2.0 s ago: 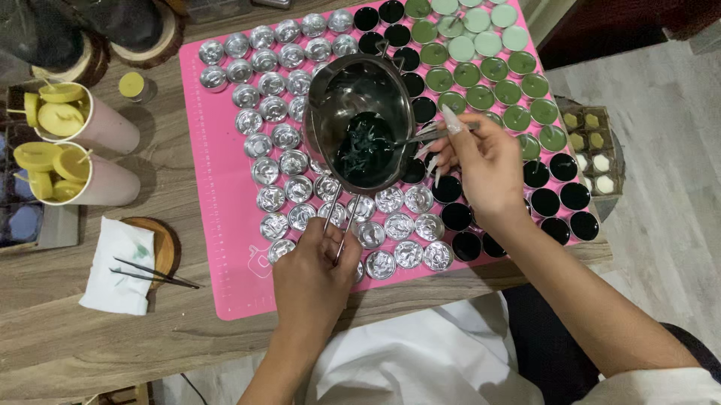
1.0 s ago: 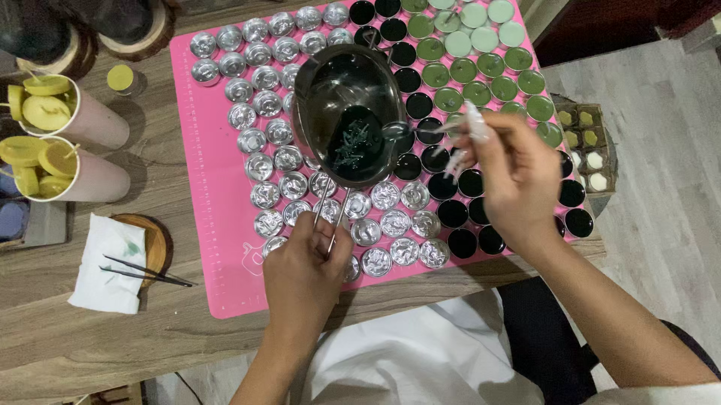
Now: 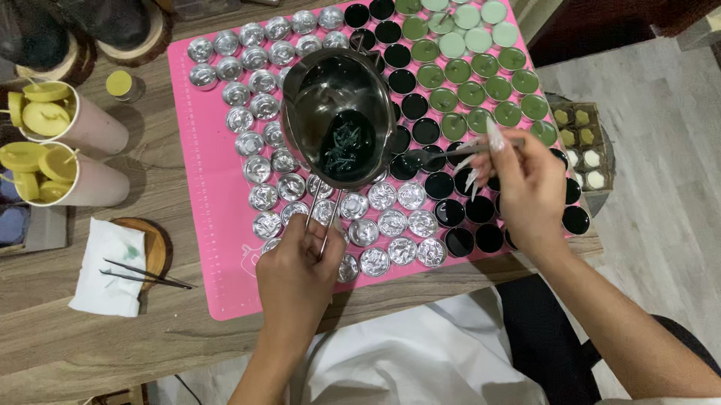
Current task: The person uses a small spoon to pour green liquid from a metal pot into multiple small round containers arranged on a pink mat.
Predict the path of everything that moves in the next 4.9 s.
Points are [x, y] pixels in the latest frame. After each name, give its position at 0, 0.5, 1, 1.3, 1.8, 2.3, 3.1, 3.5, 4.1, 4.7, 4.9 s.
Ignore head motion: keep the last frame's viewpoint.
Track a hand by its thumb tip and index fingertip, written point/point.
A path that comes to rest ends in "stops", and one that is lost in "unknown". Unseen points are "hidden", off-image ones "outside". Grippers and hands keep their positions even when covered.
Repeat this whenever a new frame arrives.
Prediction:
steel melting pot: [339, 118] [356, 128] [371, 146] [371, 145] [360, 144] [366, 144] [356, 138] stops
small metal spoon: [453, 153] [427, 155] [430, 160] [435, 165] [458, 182] [427, 156] [458, 173] [438, 154] [438, 158] [449, 164] [423, 152]
left hand: [336, 228]/[319, 241] [345, 241]/[330, 244] [356, 251]/[340, 264] [355, 253]/[337, 260] [350, 246]/[330, 262] [352, 250]/[335, 259] [345, 244]/[329, 257] [350, 245]/[332, 258] [351, 245]/[332, 261] [344, 244]/[327, 256] [345, 245]/[328, 255]
right hand: [499, 142]/[483, 142] [468, 153]/[456, 146] [469, 148]/[452, 152] [477, 148]/[462, 153] [502, 182]/[490, 177] [468, 143]/[454, 144] [499, 161]/[486, 159] [476, 152]/[463, 145] [481, 139]/[468, 148] [494, 169]/[482, 159] [457, 146]/[444, 140]

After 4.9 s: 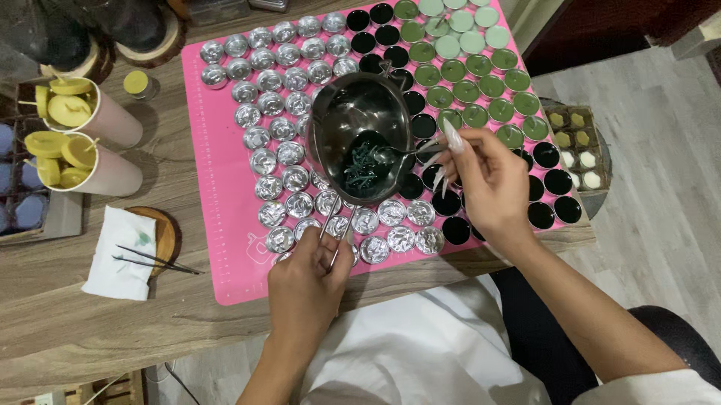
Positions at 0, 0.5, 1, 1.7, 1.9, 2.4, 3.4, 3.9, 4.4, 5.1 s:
steel melting pot: [360, 137] [361, 135] [351, 136] [367, 141] [364, 140] [351, 137] [367, 141] [355, 137] [356, 138] [383, 153]
small metal spoon: [424, 150] [426, 149] [460, 172] [423, 147] [425, 151] [464, 166] [425, 147] [460, 161] [455, 150] [438, 161]
left hand: [347, 241]/[331, 251] [348, 240]/[329, 252] [341, 240]/[327, 251] [354, 241]/[334, 257] [352, 240]/[332, 257] [339, 240]/[324, 250] [351, 242]/[332, 257] [341, 239]/[327, 249] [340, 243]/[327, 252] [356, 254]/[339, 262]
right hand: [457, 143]/[444, 138] [464, 130]/[453, 138] [498, 160]/[485, 160] [456, 130]/[443, 136] [461, 132]/[450, 141] [507, 151]/[491, 156] [460, 127]/[447, 136] [502, 144]/[489, 150] [502, 148]/[485, 144] [478, 152]/[464, 153]

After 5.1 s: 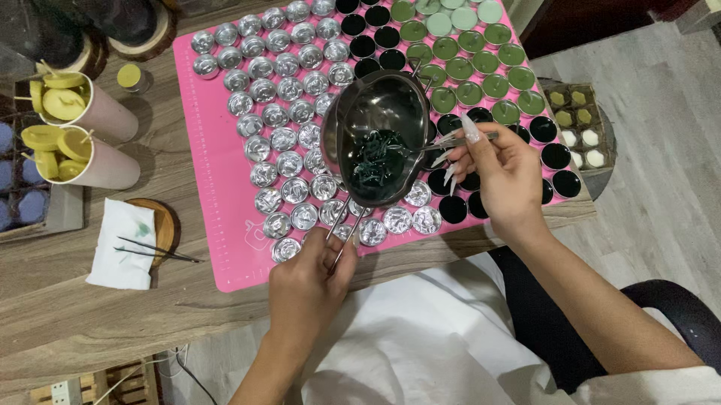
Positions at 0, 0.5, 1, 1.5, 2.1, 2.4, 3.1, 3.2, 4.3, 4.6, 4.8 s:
steel melting pot: [376, 137] [373, 138] [357, 139] [351, 136] [364, 139] [366, 139] [347, 135] [346, 136] [355, 133] stops
small metal spoon: [434, 145] [441, 147] [468, 164] [446, 152] [424, 141] [424, 144] [466, 174] [462, 180] [414, 149] [414, 153] [422, 155]
left hand: [352, 241]/[335, 249] [352, 240]/[333, 255] [343, 241]/[327, 248] [337, 242]/[321, 250] [346, 244]/[326, 258] [345, 243]/[328, 255] [337, 242]/[323, 254] [336, 241]/[321, 254] [340, 244]/[320, 261] stops
right hand: [474, 134]/[460, 136] [482, 128]/[468, 136] [512, 151]/[494, 157] [498, 154]/[485, 147] [461, 126]/[449, 129] [462, 124]/[447, 130] [508, 156]/[491, 160] [507, 164]/[492, 167] [450, 135]/[436, 136] [447, 132]/[432, 143] [461, 133]/[447, 144]

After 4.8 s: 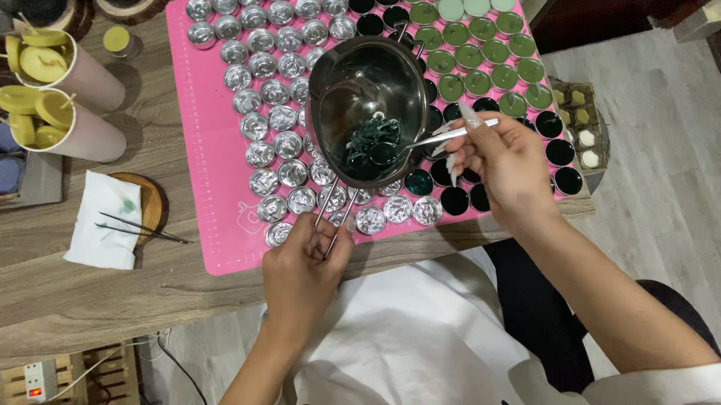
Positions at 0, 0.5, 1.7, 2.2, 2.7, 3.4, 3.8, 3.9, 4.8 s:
steel melting pot: [366, 111] [353, 110] [368, 110] [365, 111] [361, 112] [367, 110] [368, 109] [369, 109] [350, 107]
small metal spoon: [430, 138] [474, 165] [430, 131] [439, 137] [464, 167] [426, 130] [427, 131] [426, 137] [462, 178]
right hand: [474, 118]/[457, 128] [520, 153]/[501, 156] [472, 120]/[454, 122] [488, 120]/[470, 127] [509, 165]/[499, 159] [469, 118]/[450, 119] [470, 118]/[451, 122] [463, 118]/[445, 126] [504, 187]/[492, 177]

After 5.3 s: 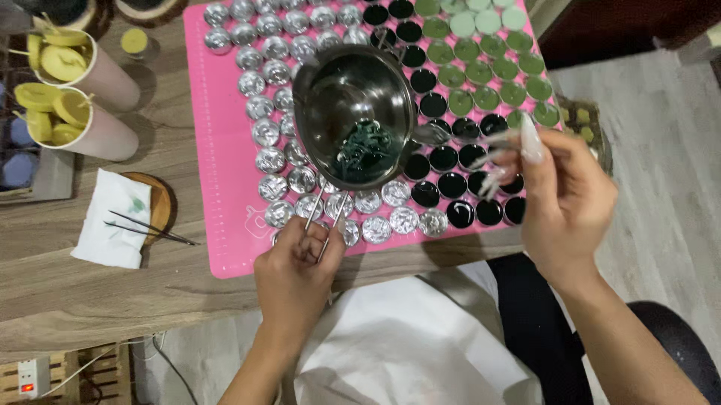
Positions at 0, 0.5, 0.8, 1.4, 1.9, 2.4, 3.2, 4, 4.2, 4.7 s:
steel melting pot: [353, 116] [246, 131] [198, 157] [128, 206] outside outside [134, 192] [341, 137] [351, 133] [368, 129]
small metal spoon: [464, 138] [265, 82] [196, 130] [99, 167] [60, 238] outside [141, 143] [376, 100] [388, 101] [391, 165]
black tweezers: [151, 230] [151, 230] [151, 230] [151, 230] [151, 230] [159, 220] [322, 151] [390, 139] [397, 147] [428, 142]
left hand: [338, 227]/[321, 247] [246, 248]/[232, 263] [210, 273]/[200, 290] [165, 312]/[155, 329] [52, 385]/[61, 402] outside [159, 326]/[158, 341] [309, 273]/[294, 278] [320, 265]/[304, 277] [335, 256]/[319, 267]
right hand: [533, 148]/[521, 139] [299, 72]/[284, 58] [250, 136]/[219, 120] [128, 149]/[120, 142] outside [142, 249]/[137, 222] [349, 168]/[333, 161] [385, 147]/[403, 140] [388, 146]/[405, 142] [447, 142]/[457, 134]

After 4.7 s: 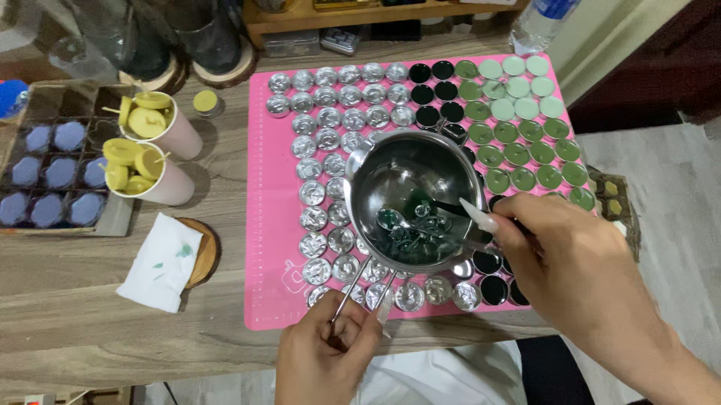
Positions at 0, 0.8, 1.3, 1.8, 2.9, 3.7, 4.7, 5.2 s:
steel melting pot: [415, 200] [409, 182] [378, 179] [375, 175] [353, 175] [361, 183] [367, 177] [369, 173]
small metal spoon: [434, 234] [436, 200] [406, 193] [406, 190] [378, 179] [357, 150] [362, 140] [365, 138]
black tweezers: [467, 215] [517, 66] [475, 55] [474, 53] [427, 144] [417, 147] [408, 168] [415, 160]
wax-coated candle wick: [424, 208] [486, 60] [453, 61] [454, 57] [436, 61] stops
left hand: [378, 316]/[362, 326] [375, 286]/[361, 292] [351, 273]/[335, 282] [352, 274]/[335, 283] [333, 283]/[321, 291] [339, 286]/[323, 300] [339, 290]/[328, 294] [343, 284]/[334, 291]
right hand: [495, 225]/[503, 218] [543, 73]/[550, 74] [495, 57]/[499, 56] [491, 53]/[499, 52] [443, 157]/[441, 136] [423, 152]/[426, 130] [421, 181]/[420, 163] [448, 160]/[453, 150]

